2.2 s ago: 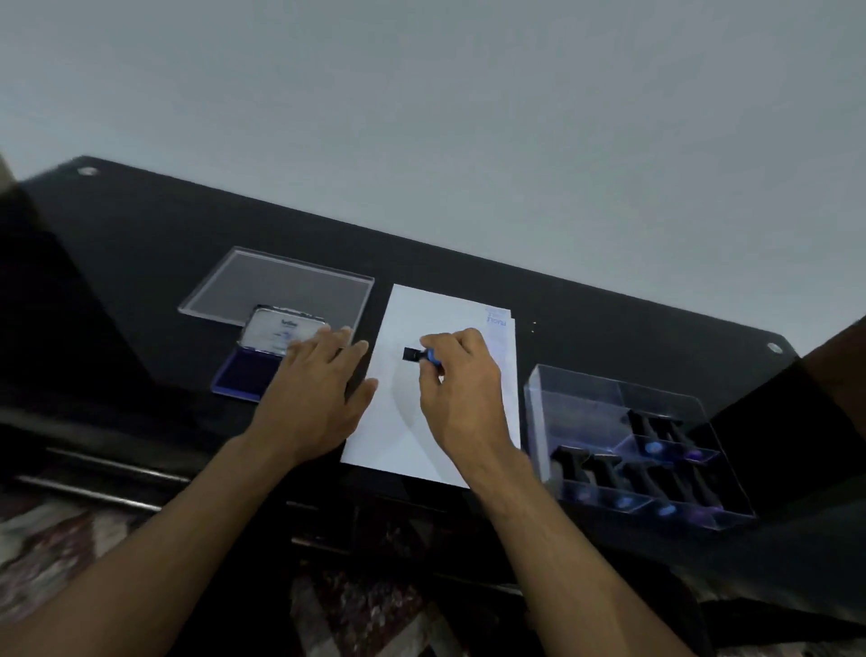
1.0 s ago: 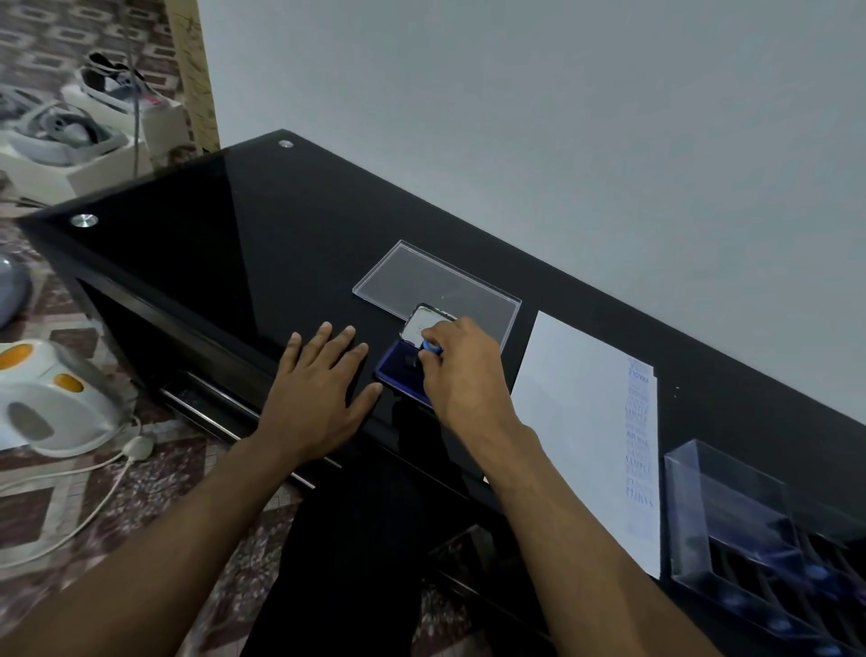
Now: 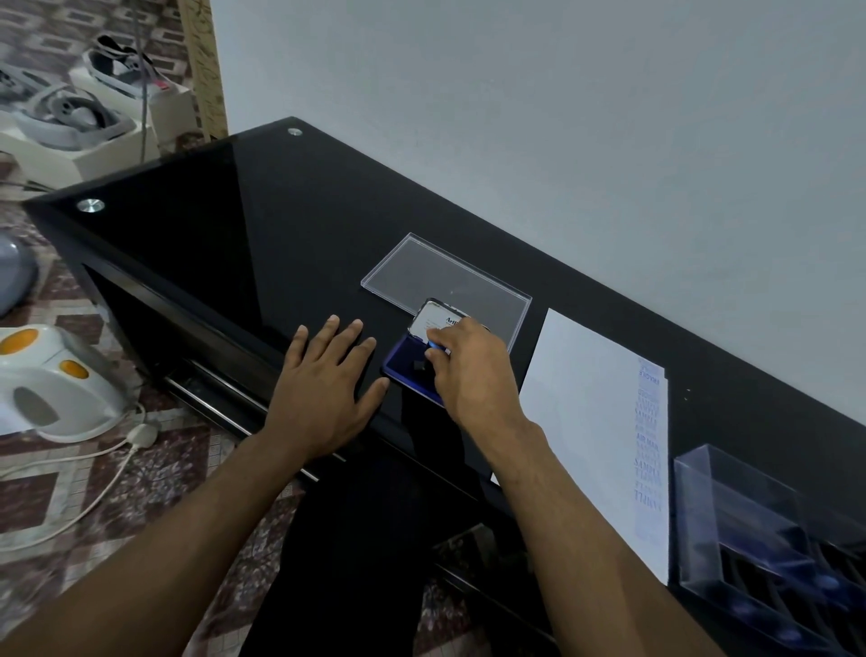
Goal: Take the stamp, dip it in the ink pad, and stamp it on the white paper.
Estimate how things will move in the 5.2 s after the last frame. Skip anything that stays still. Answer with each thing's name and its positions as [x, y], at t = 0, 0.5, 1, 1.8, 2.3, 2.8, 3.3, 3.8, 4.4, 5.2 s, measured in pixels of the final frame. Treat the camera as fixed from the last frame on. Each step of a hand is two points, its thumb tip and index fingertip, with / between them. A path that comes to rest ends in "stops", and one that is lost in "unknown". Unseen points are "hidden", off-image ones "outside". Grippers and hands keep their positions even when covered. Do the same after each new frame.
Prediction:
black rubber stamp with blue cap: [430, 352] [430, 354] [431, 354] [619, 467] [706, 554] [683, 552] [679, 549] [671, 548] stops
left hand: [383, 377]/[367, 340] [384, 376]/[366, 339] [384, 376]/[368, 339] [561, 451]/[550, 394] [642, 514]/[626, 453] [626, 509]/[606, 459] stops
right hand: [428, 353]/[428, 333] [430, 347]/[430, 331] [432, 347]/[431, 330] [629, 462]/[628, 443] [718, 548]/[714, 525] [688, 541]/[688, 516] [686, 539]/[686, 515] [677, 534]/[675, 524] [675, 536]/[675, 518] [675, 533]/[674, 514]

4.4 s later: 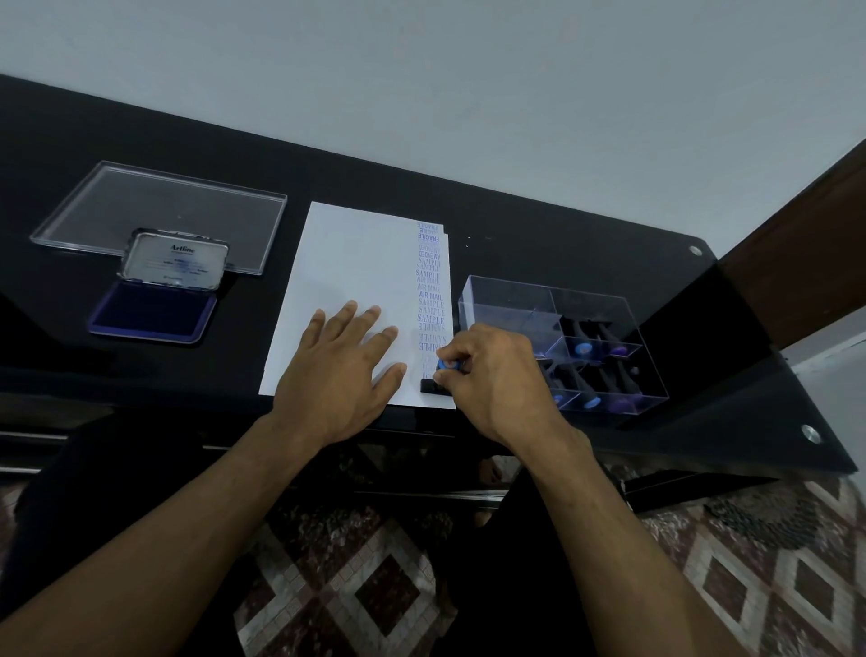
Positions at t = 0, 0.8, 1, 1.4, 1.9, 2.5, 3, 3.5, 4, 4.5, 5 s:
black rubber stamp with blue cap: [438, 377] [438, 376] [438, 376] [456, 347] [479, 344] [478, 342] [476, 342] [476, 341] [473, 336] [380, 310] [167, 278]
left hand: [400, 361]/[389, 329] [400, 361]/[388, 327] [400, 361]/[389, 328] [398, 362]/[388, 329] [401, 362]/[390, 328] [397, 361]/[386, 341] [396, 365]/[383, 350] [397, 367]/[383, 351] [393, 367]/[382, 352] [318, 342]/[302, 306] [115, 327]/[86, 289]
right hand: [438, 365]/[438, 350] [439, 362]/[439, 347] [438, 364]/[439, 348] [475, 334]/[473, 326] [506, 330]/[505, 326] [505, 329]/[506, 325] [504, 329]/[505, 325] [502, 327]/[505, 324] [499, 323]/[503, 317] [402, 299]/[401, 281] [172, 271]/[166, 249]

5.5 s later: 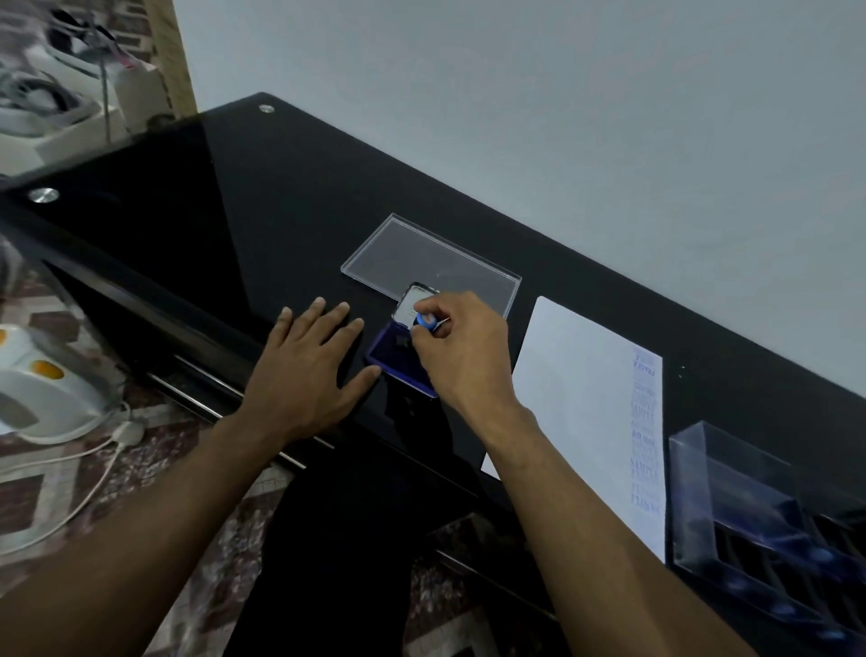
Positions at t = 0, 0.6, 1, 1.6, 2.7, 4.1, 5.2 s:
black rubber stamp with blue cap: [415, 332] [412, 338] [412, 338] [412, 338] [643, 479] [644, 527] [635, 526]
left hand: [376, 364]/[354, 319] [375, 364]/[355, 323] [375, 364]/[355, 323] [375, 364]/[354, 323] [577, 444]/[571, 398] [574, 455]/[569, 419] [578, 455]/[571, 418]
right hand: [420, 324]/[419, 307] [415, 329]/[413, 311] [414, 327]/[412, 311] [417, 328]/[413, 312] [659, 472]/[660, 450] [655, 515]/[655, 491] [639, 516]/[640, 496]

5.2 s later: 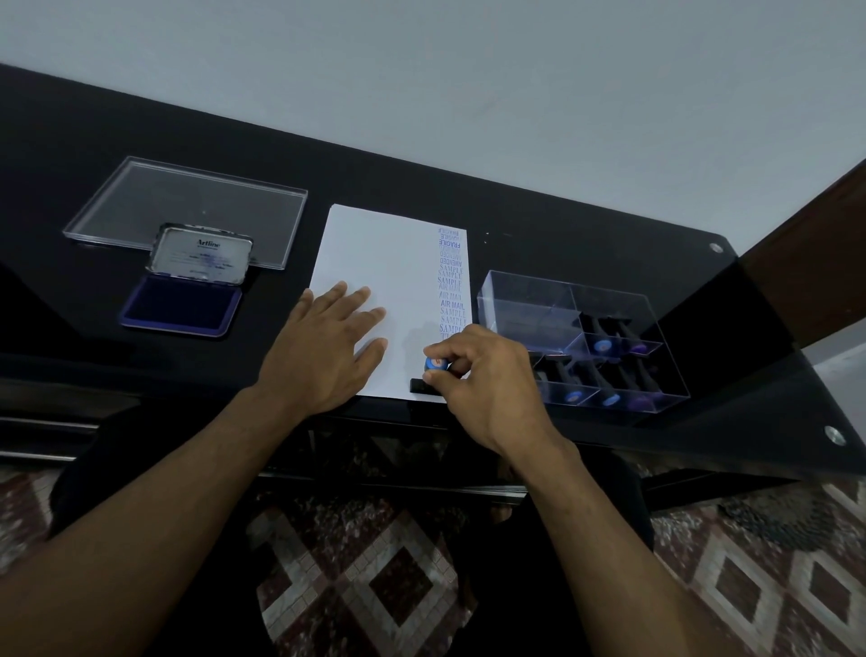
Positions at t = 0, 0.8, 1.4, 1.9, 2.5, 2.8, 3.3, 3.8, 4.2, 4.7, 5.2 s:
black rubber stamp with blue cap: [429, 378] [428, 377] [475, 331] [474, 332] [456, 323] [392, 304] [226, 274] [147, 262] [150, 280] stops
left hand: [380, 338]/[379, 310] [379, 340]/[378, 310] [380, 340]/[379, 310] [379, 340]/[378, 309] [377, 330]/[373, 303] [321, 310]/[309, 277] [164, 312]/[131, 267] [118, 325]/[92, 288] stops
right hand: [429, 368]/[428, 350] [430, 368]/[428, 348] [503, 324]/[504, 315] [502, 325]/[504, 316] [485, 315]/[484, 300] [418, 296]/[416, 282] [241, 268]/[237, 246] [151, 248]/[147, 224] [149, 271]/[145, 252] stops

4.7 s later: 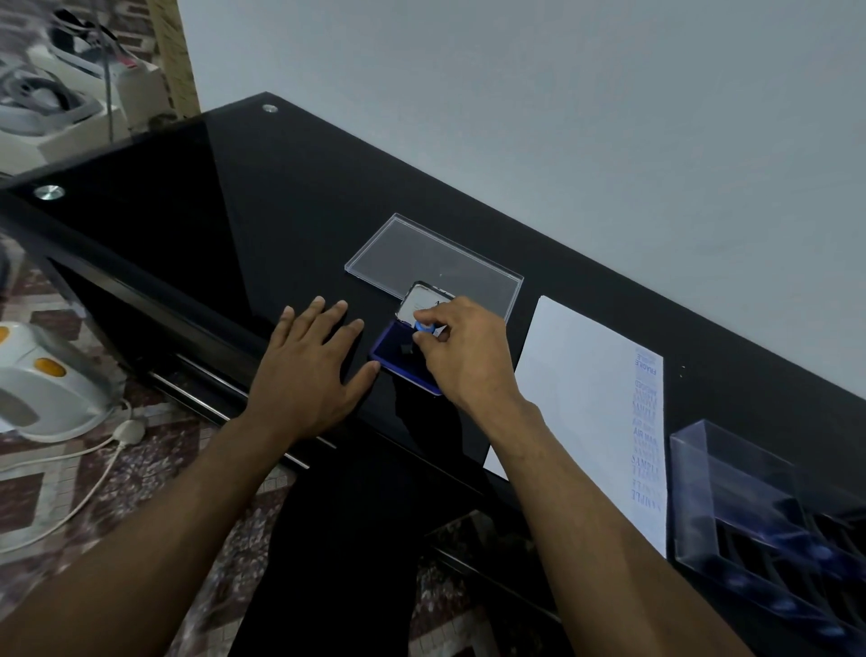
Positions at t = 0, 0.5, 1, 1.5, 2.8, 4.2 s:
black rubber stamp with blue cap: [417, 337] [418, 337] [419, 339] [419, 340] [665, 487] [636, 505]
left hand: [375, 360]/[354, 320] [374, 361]/[354, 320] [374, 361]/[354, 321] [374, 360]/[354, 321] [610, 463]/[596, 403] [595, 465]/[579, 418]
right hand: [418, 331]/[417, 310] [418, 333]/[418, 311] [422, 335]/[420, 314] [423, 336]/[421, 313] [674, 481]/[682, 458] [639, 496]/[646, 469]

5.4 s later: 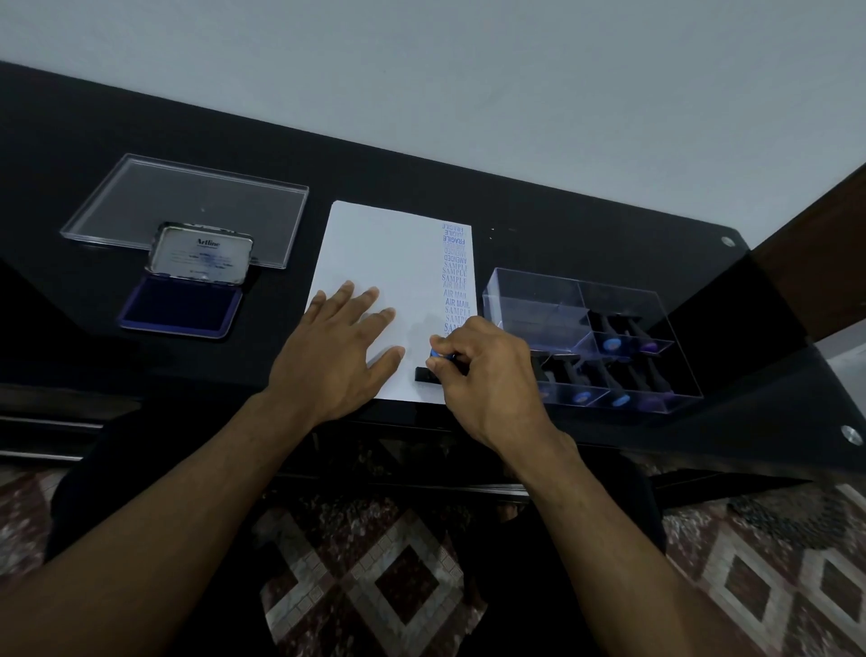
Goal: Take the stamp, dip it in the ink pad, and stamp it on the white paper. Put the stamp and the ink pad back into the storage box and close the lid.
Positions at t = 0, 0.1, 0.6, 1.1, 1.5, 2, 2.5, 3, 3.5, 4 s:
black rubber stamp with blue cap: [433, 367] [433, 366] [433, 367] [432, 366] [434, 364] [486, 328] [487, 329] [578, 312] [631, 315] [607, 320]
left hand: [398, 345]/[388, 310] [398, 345]/[388, 310] [398, 345]/[388, 310] [398, 345]/[388, 309] [398, 345]/[388, 309] [397, 345]/[388, 308] [398, 346]/[388, 310] [494, 320]/[483, 281] [550, 305]/[539, 272] [542, 313]/[532, 281]
right hand: [434, 357]/[435, 346] [434, 357]/[434, 348] [433, 357]/[434, 351] [434, 356]/[434, 348] [436, 349]/[435, 343] [518, 309]/[512, 307] [517, 311]/[512, 308] [611, 301]/[612, 287] [630, 323]/[631, 308] [614, 319]/[609, 313]

